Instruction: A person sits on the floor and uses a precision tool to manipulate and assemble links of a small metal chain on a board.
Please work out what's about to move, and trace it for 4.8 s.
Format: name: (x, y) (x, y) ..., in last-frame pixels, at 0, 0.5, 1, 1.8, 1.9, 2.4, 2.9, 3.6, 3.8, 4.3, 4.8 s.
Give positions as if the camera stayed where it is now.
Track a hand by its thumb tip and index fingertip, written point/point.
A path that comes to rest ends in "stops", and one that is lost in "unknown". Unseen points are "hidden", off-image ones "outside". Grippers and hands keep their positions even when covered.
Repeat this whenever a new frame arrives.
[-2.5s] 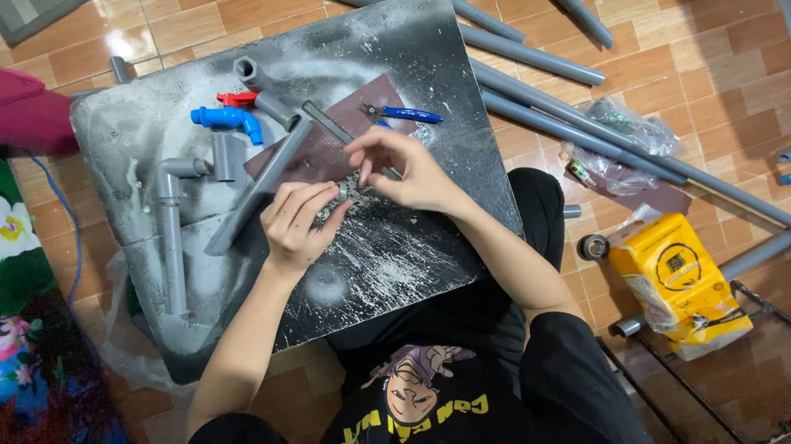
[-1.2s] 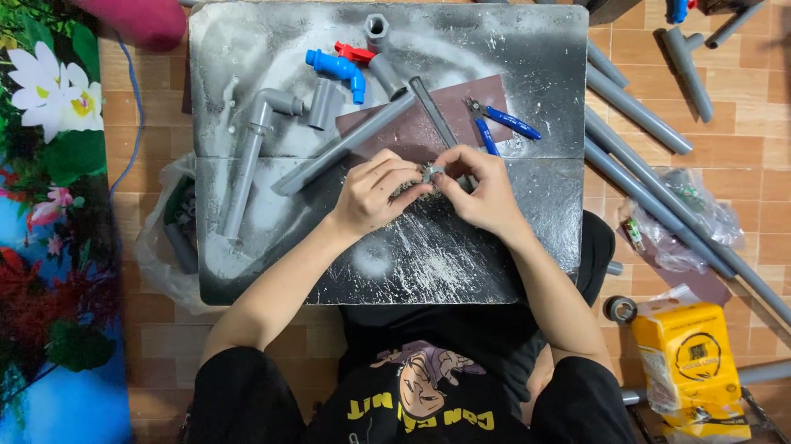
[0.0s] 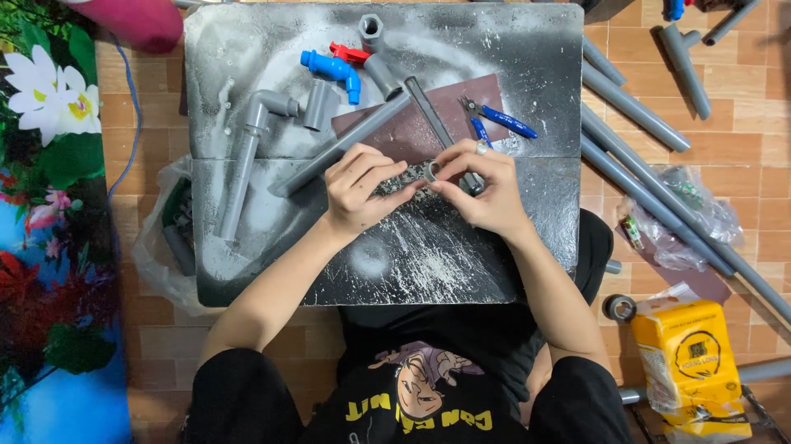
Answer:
left hand: (421, 176)/(405, 166) (419, 175)/(414, 158) (419, 173)/(414, 158) (416, 169)/(413, 160) (418, 168)/(414, 163) (419, 169)/(417, 166) (418, 166)/(419, 160) (420, 168)/(423, 164) (424, 175)/(423, 167) stops
right hand: (430, 181)/(437, 181) (423, 178)/(419, 163) (420, 181)/(419, 162) (420, 183)/(421, 160) (422, 182)/(422, 159) (418, 180)/(421, 155) (421, 184)/(422, 159) (425, 184)/(431, 162) (422, 186)/(431, 163) (426, 185)/(437, 171) (423, 193)/(429, 168)

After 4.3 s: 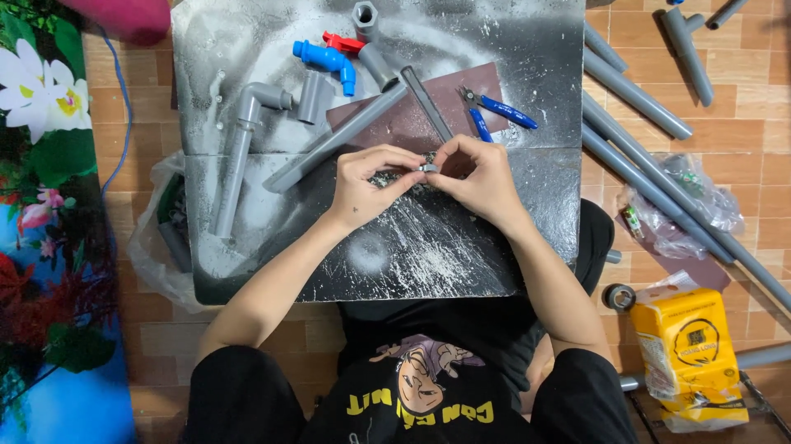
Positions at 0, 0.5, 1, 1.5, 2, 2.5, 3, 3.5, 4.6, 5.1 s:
right hand: (424, 179)/(435, 164) (422, 187)/(427, 161) (430, 169)/(428, 156) (426, 171)/(431, 160) (424, 176)/(429, 167) (419, 177)/(426, 168) (424, 180)/(424, 171) (421, 184)/(424, 180) (421, 177)/(425, 175) (417, 183)/(415, 165)

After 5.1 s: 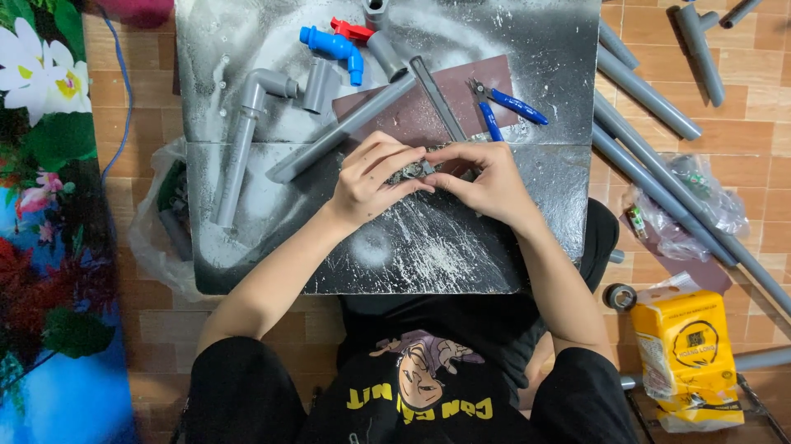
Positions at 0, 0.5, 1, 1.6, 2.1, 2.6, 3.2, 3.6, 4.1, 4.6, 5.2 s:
left hand: (436, 176)/(426, 150) (431, 177)/(426, 154) (427, 163)/(426, 157) (427, 164)/(426, 158) (429, 169)/(428, 157) (430, 165)/(430, 153) (424, 163)/(428, 154) (430, 166)/(429, 154) stops
right hand: (425, 178)/(423, 159) (424, 180)/(421, 161) (430, 177)/(429, 165) (428, 177)/(432, 170) (430, 167)/(435, 163) (431, 166)/(432, 152) (424, 176)/(423, 152) (429, 167)/(430, 160) (432, 165)/(429, 143) (431, 166)/(430, 149) (433, 167)/(431, 159)

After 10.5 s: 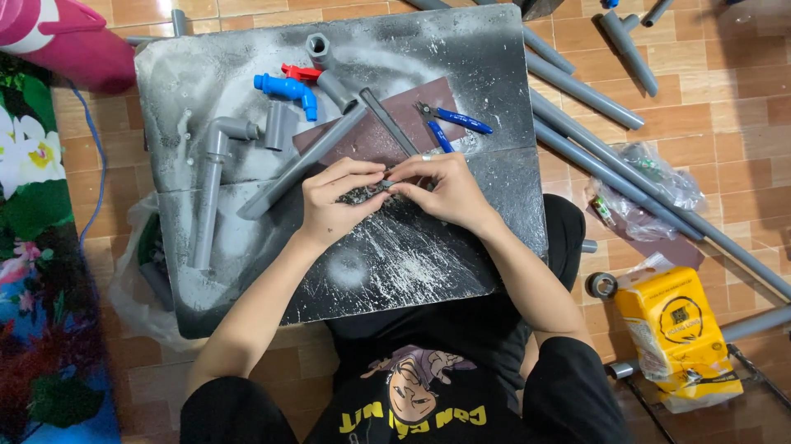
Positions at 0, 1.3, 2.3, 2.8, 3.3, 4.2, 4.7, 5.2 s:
small gray PVC ring: (387, 184) (386, 167) (383, 175) stops
left hand: (391, 185)/(389, 177) (381, 181)/(375, 162) stops

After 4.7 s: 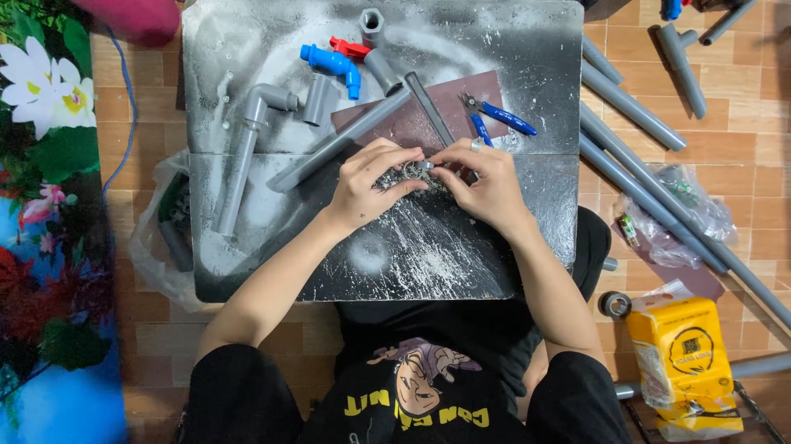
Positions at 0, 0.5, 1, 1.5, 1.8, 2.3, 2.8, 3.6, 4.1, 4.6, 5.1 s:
small gray PVC ring: (424, 165) (425, 165) (425, 167) (440, 157) (433, 163) (431, 170) (430, 178) (434, 178) (437, 176) (445, 160) (452, 157)
right hand: (433, 166)/(432, 163) (437, 166)/(437, 165) (431, 173)/(434, 173) (439, 165)/(444, 167) (434, 172)/(437, 172) (433, 175)/(425, 157) (431, 184)/(422, 169) (439, 179)/(433, 167) (441, 178)/(436, 163) (449, 167)/(442, 149) (458, 165)/(446, 145)

